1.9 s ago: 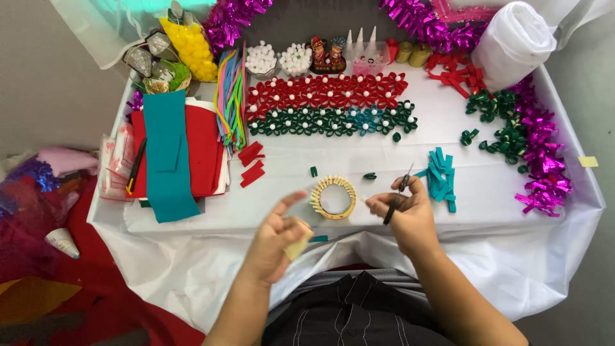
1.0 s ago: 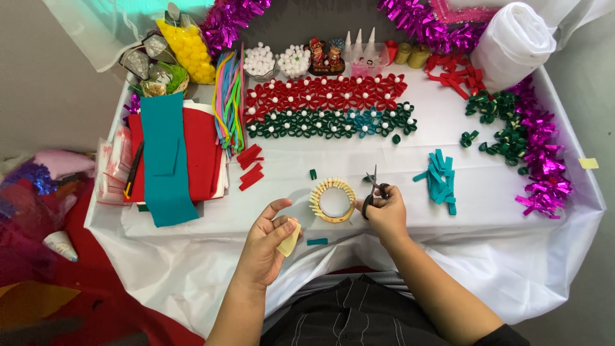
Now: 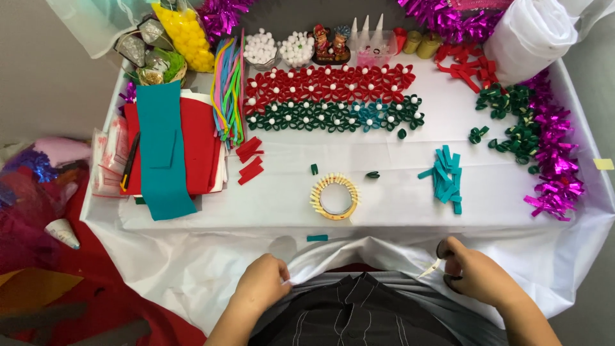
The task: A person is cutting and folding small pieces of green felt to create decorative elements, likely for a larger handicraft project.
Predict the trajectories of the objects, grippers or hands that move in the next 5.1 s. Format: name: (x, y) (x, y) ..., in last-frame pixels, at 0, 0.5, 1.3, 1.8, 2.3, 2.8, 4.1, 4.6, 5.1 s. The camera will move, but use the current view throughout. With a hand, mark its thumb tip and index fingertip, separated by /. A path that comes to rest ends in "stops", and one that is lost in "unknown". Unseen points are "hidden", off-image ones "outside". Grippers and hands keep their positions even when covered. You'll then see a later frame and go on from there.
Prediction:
black-handled scissors: (443, 262) (456, 293) (457, 289) (436, 238) (441, 178) (377, 237) (372, 257) stops
pale yellow piece of tape: hidden hidden hidden hidden (333, 220) (332, 224) (345, 230) (343, 230) (347, 260)
small teal felt strip: (317, 237) (317, 237) (316, 251) (349, 244) (412, 179) stops
left hand: (287, 287)/(286, 284) (300, 249)/(289, 251) (310, 255)/(307, 249) (343, 252)/(342, 247) (335, 226)/(336, 216) (338, 229)/(329, 202) (341, 232)/(320, 223) (340, 231)/(319, 223) (347, 253)/(348, 229)
right hand: (454, 282)/(446, 261) (482, 306)/(456, 292) (471, 317)/(458, 286) (416, 261)/(437, 227) (420, 178)/(450, 174) (350, 260)/(371, 228) (352, 273)/(388, 271) (351, 270)/(391, 267) (356, 272)/(393, 270)

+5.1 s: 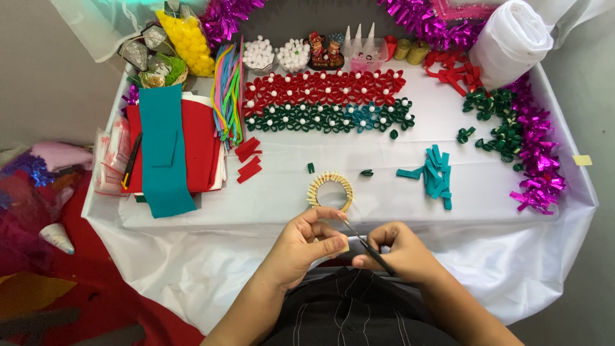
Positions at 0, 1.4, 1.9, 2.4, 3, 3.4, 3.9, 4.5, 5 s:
black-handled scissors: (366, 245) (371, 191) (370, 188) (379, 190) (352, 243) (353, 242) (356, 245) (385, 204) (378, 201)
pale yellow piece of tape: (342, 248) (341, 252) (340, 252) (332, 232) (328, 219) (328, 219) (336, 252) (344, 260) (332, 252)
left hand: (343, 241)/(343, 219) (343, 252)/(328, 215) (343, 250)/(328, 215) (337, 238)/(320, 203) (329, 221)/(312, 192) (331, 222)/(316, 194) (338, 250)/(340, 222) (349, 254)/(349, 209) (341, 260)/(329, 210)
right hand: (351, 262)/(387, 260) (351, 202)/(372, 195) (351, 200)/(373, 192) (354, 195)/(374, 195) (333, 260)/(370, 250) (336, 257)/(374, 251) (346, 262)/(369, 268) (354, 219)/(377, 206) (355, 211)/(374, 203)

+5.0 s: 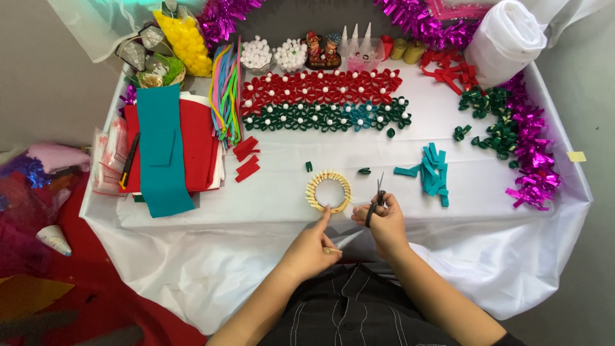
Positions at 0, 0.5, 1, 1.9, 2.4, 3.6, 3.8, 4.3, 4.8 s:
black-handled scissors: (377, 199) (372, 189) (371, 190) (351, 237) (351, 235) (383, 199) (377, 200) (374, 190) (376, 190)
pale yellow piece of tape: (332, 250) (339, 254) (338, 244) (321, 218) (316, 223) (344, 244) (346, 249) (352, 258) (352, 258)
left hand: (340, 258)/(327, 208) (346, 260)/(333, 208) (348, 247)/(333, 201) (331, 217)/(313, 187) (331, 223)/(324, 196) (354, 247)/(346, 203) (355, 255)/(336, 207) (362, 262)/(342, 209) (362, 262)/(342, 209)
right hand: (353, 209)/(372, 201) (352, 200)/(371, 193) (352, 194)/(371, 192) (334, 253)/(370, 248) (338, 252)/(374, 250) (359, 206)/(381, 200) (356, 209)/(377, 204) (355, 201)/(376, 196) (358, 199)/(379, 194)

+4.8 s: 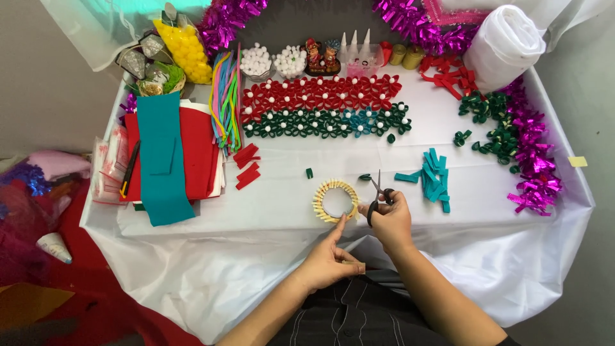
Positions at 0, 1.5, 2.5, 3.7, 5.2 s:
black-handled scissors: (377, 195) (374, 219) (379, 199) (379, 229) (362, 249)
pale yellow piece of tape: (354, 264) (354, 264) (353, 264) (335, 229) (334, 243)
left hand: (364, 269)/(342, 215) (363, 271)/(343, 215) (362, 269)/(343, 215) (340, 231)/(320, 193) (338, 250)/(344, 227)
right hand: (359, 205)/(380, 199) (360, 224)/(382, 214) (359, 205)/(381, 202) (356, 234)/(367, 226) (365, 263)/(368, 276)

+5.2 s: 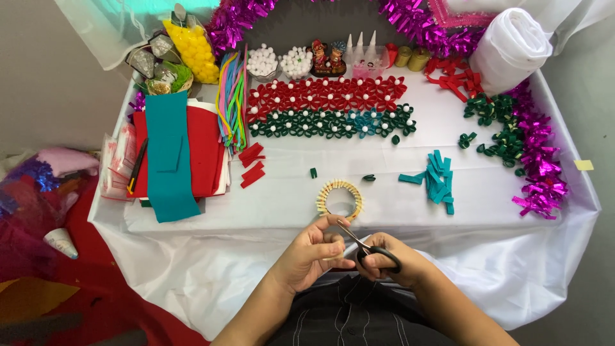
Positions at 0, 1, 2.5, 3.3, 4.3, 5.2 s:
black-handled scissors: (365, 248) (382, 204) (356, 243) (368, 254) (394, 208) (385, 202)
pale yellow piece of tape: (337, 241) (355, 260) (323, 226) (327, 238) (341, 258) hidden
left hand: (341, 248)/(347, 225) (362, 263)/(344, 221) (335, 227)/(326, 203) (331, 240)/(339, 211) (346, 263)/(345, 216) (352, 266)/(355, 213)
right hand: (367, 261)/(370, 274) (361, 215)/(381, 212) (341, 258)/(374, 254) (364, 270)/(363, 269) (370, 216)/(388, 212) (365, 209)/(384, 208)

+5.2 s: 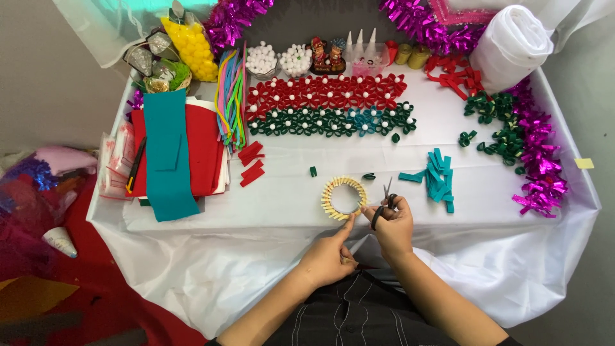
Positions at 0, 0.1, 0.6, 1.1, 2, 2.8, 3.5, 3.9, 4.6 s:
black-handled scissors: (385, 201) (383, 199) (378, 196) (364, 246) (357, 242) (390, 214) (352, 224) (446, 203) (429, 229)
tape roll ringed with small tape pieces: (344, 198) (344, 197) (343, 199) (343, 199) (343, 199) (343, 199) (343, 199) (437, 179) (491, 177)
pale yellow piece of tape: hidden hidden hidden (329, 222) (332, 230) (347, 253) (297, 220) (295, 220) (360, 228)
left hand: (352, 265)/(355, 212) (354, 265)/(355, 212) (353, 264)/(355, 213) (335, 223)/(317, 191) (340, 233)/(342, 215) (354, 255)/(358, 217) (298, 217)/(292, 201) (293, 218)/(287, 202) (366, 230)/(343, 192)
right hand: (365, 207)/(385, 207) (364, 206)/(384, 207) (363, 207)/(381, 203) (344, 254)/(365, 247) (344, 258)/(378, 254) (360, 221)/(383, 210) (355, 220)/(354, 214) (431, 204)/(452, 187) (377, 240)/(422, 215)

